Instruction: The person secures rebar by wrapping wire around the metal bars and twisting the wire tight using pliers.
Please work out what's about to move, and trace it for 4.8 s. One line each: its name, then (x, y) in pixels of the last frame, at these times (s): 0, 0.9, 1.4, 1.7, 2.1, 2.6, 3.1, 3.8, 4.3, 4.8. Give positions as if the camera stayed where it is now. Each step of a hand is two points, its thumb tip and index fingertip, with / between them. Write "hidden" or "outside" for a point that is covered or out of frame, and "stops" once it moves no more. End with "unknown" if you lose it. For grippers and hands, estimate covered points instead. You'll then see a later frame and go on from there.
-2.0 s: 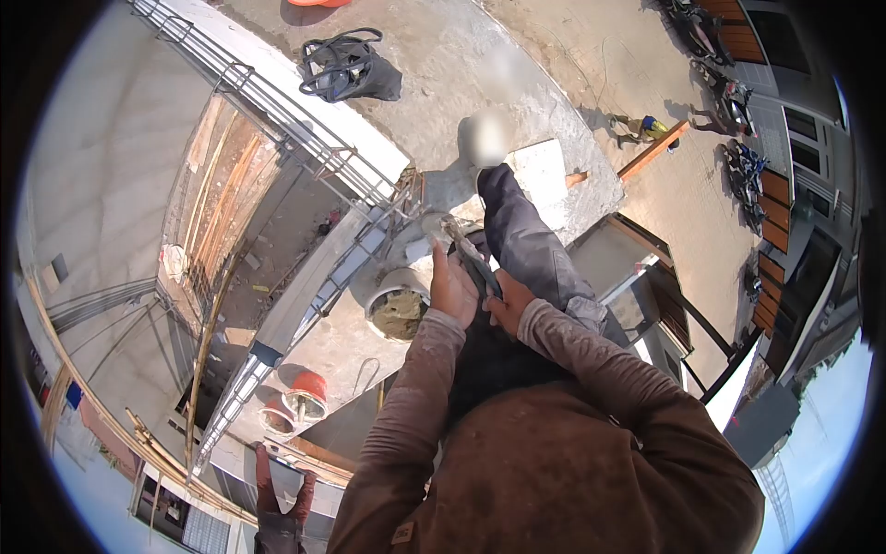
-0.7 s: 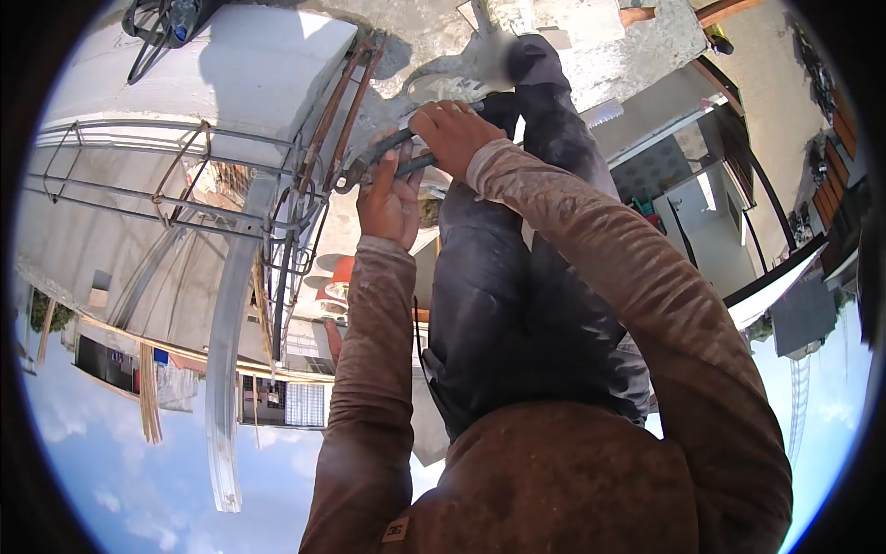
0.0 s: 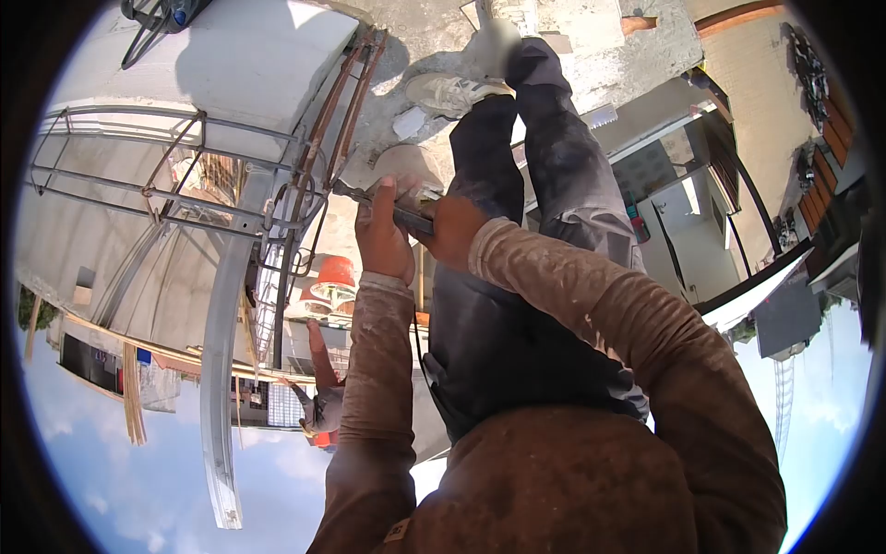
long-handled steel pliers: (395, 213) (402, 250) (405, 247) (405, 232) (414, 188) (400, 237) (432, 109) (357, 91) (383, 85) (383, 106)
left hand: (383, 181)/(392, 174) (365, 224)/(386, 221) (357, 222)/(382, 226) (358, 218)/(389, 203) (370, 198)/(400, 184) (356, 236)/(380, 206) (322, 219)/(334, 195) (324, 219)/(331, 204) (345, 204)/(345, 188) (333, 195)/(326, 178)
right hand: (423, 231)/(425, 220) (399, 278)/(408, 288) (403, 261)/(414, 266) (416, 260)/(429, 255) (422, 218)/(458, 224) (412, 275)/(427, 276) (404, 155)/(416, 145) (334, 149)/(347, 133) (360, 135)/(374, 118) (351, 126)/(359, 121)

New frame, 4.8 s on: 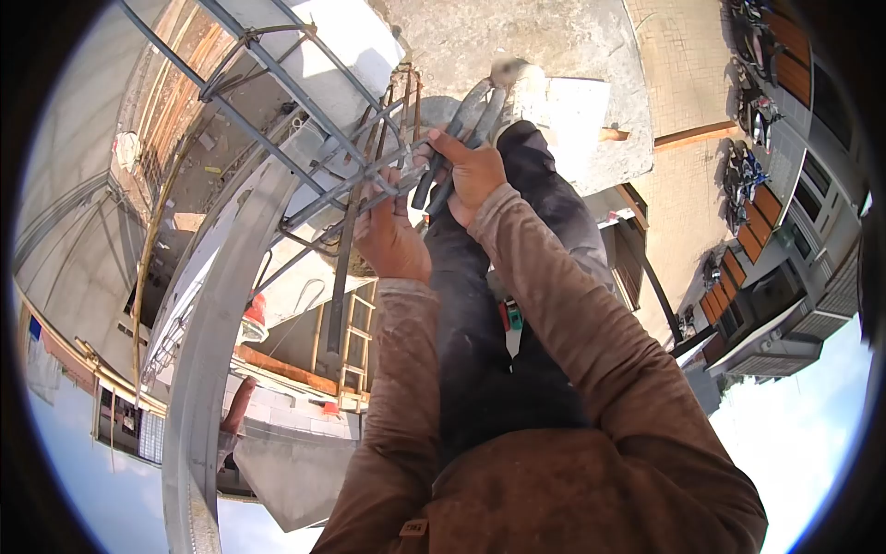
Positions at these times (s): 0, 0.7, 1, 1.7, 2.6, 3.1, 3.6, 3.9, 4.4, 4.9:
long-handled steel pliers: (468, 129) (538, 133) (546, 91) (525, 35) (523, 35) outside outside outside (465, 9) (471, 1)
left hand: (382, 189)/(375, 170) (374, 188)/(369, 194) (382, 196)/(368, 203) (399, 192)/(381, 193) (397, 208)/(380, 210) (378, 182)/(352, 196) (376, 190)/(341, 208) (376, 195)/(343, 208) (353, 203)/(332, 226) (372, 195)/(337, 216)
right hand: (432, 132)/(434, 132) (517, 156)/(517, 156) (548, 116)/(556, 116) (532, 60)/(546, 62) (521, 54)/(534, 59) (467, 4)/(473, 14) outside outside (506, 5)/outside outside

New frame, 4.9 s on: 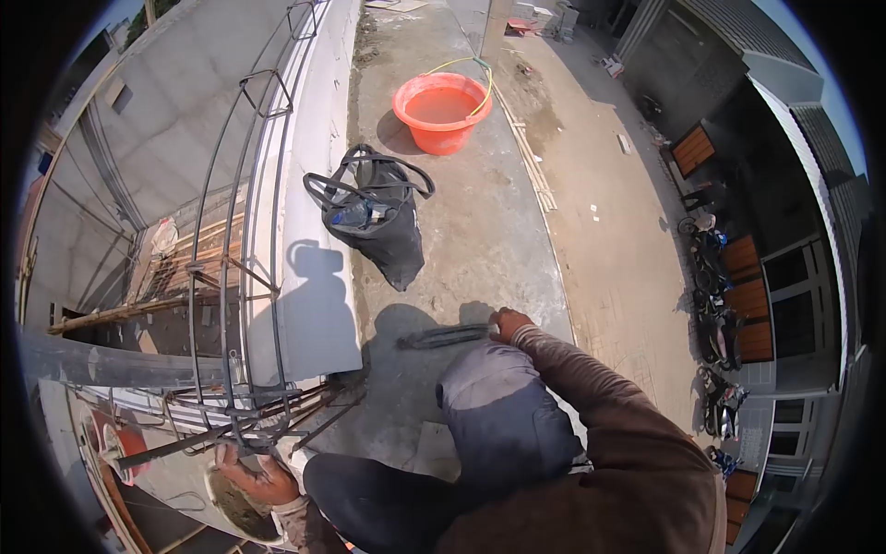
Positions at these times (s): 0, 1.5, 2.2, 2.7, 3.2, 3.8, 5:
thin tie wire: hidden hidden hidden hidden hidden (506, 271) (325, 505)
left hand: (258, 453)/(226, 447) (260, 417)/(235, 428) unknown
right hand: (489, 338)/(490, 321) (381, 151)/(374, 149) unknown

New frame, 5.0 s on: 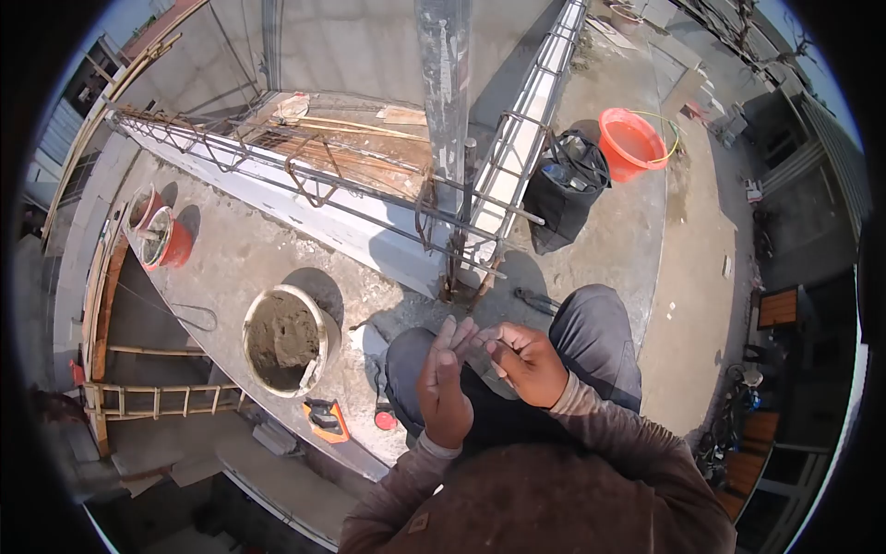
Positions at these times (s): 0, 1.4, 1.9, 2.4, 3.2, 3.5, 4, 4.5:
thin tie wire: (487, 341) (454, 284) (457, 282) (463, 293) (460, 283) (460, 281) (455, 275) (451, 269)
left hand: (443, 350)/(454, 318) (441, 258)/(434, 244) (450, 261)/(446, 240) (464, 277)/(451, 264) (456, 262)/(453, 232) (458, 261)/(454, 233) (471, 257)/(462, 235) (456, 256)/(458, 244)
right hand: (493, 344)/(482, 346) (464, 302)/(453, 310) (462, 294)/(448, 300) (468, 319)/(462, 323) (463, 303)/(457, 307) (467, 298)/(458, 302) (457, 300)/(452, 295) (459, 289)/(453, 284)

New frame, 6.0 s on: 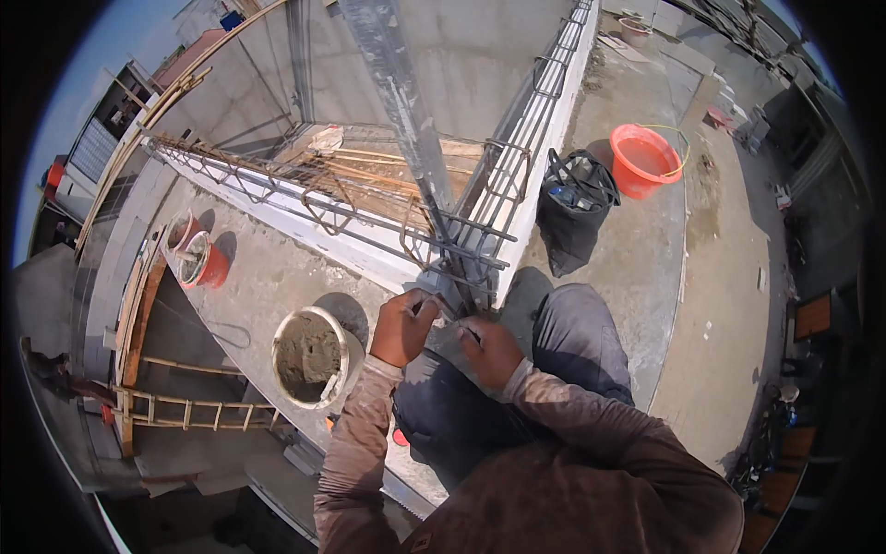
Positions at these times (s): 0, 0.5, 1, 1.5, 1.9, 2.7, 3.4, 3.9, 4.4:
long-handled steel pliers: hidden hidden hidden hidden hidden hidden (630, 314) (657, 313) (678, 313)
left hand: (435, 305)/(437, 306) (451, 313)/(449, 314) (448, 305)/(461, 306) (447, 303)/(455, 301) (445, 309)/(446, 306) (444, 315)/(436, 303) (428, 302)/(442, 307) (430, 302)/(440, 307) (428, 304)/(434, 309)
right hand: (459, 335)/(458, 332) (466, 337)/(465, 326) (467, 356)/(469, 348) (455, 327)/(458, 305) (452, 309)/(460, 296) (447, 316)/(458, 304) (618, 337)/(614, 339) (577, 334)/(575, 327) (661, 335)/(660, 339)

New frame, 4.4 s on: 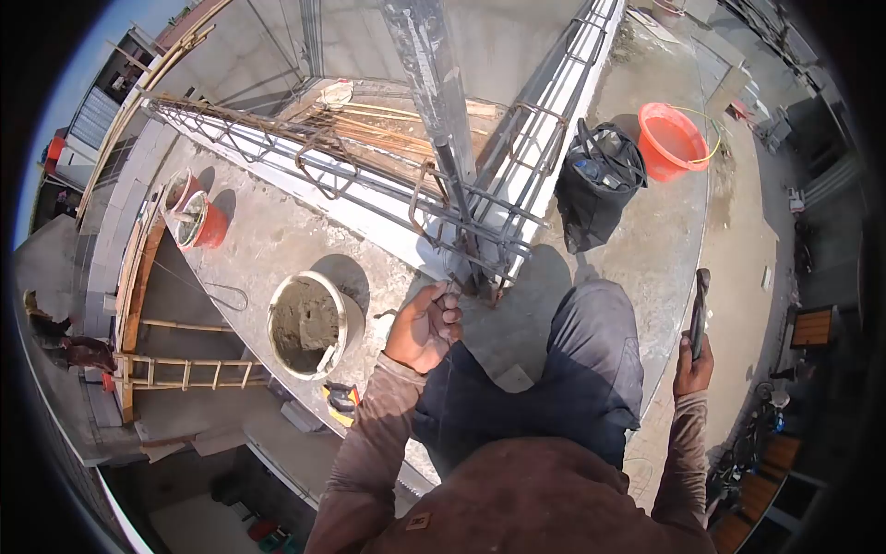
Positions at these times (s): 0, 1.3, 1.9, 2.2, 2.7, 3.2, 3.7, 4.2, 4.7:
long-handled steel pliers: (699, 316) (476, 326) (473, 348) (474, 329) (476, 334) (499, 354) (494, 362) (485, 347) (486, 346)
left hand: (438, 285)/(444, 290) (439, 288)/(447, 288) (459, 295)/(478, 304) (498, 306)/(492, 306) (485, 311)/(485, 312) (486, 309)/(503, 308) (489, 315)/(497, 320) (436, 281)/(432, 262) (449, 280)/(447, 261)
right hand: (680, 338)/(678, 340) (481, 372)/(490, 333) (471, 398)/(469, 388) (475, 387)/(492, 380) (477, 397)/(490, 387) (499, 389)/(520, 383) (487, 402)/(503, 394) (486, 405)/(479, 407) (481, 407)/(478, 410)

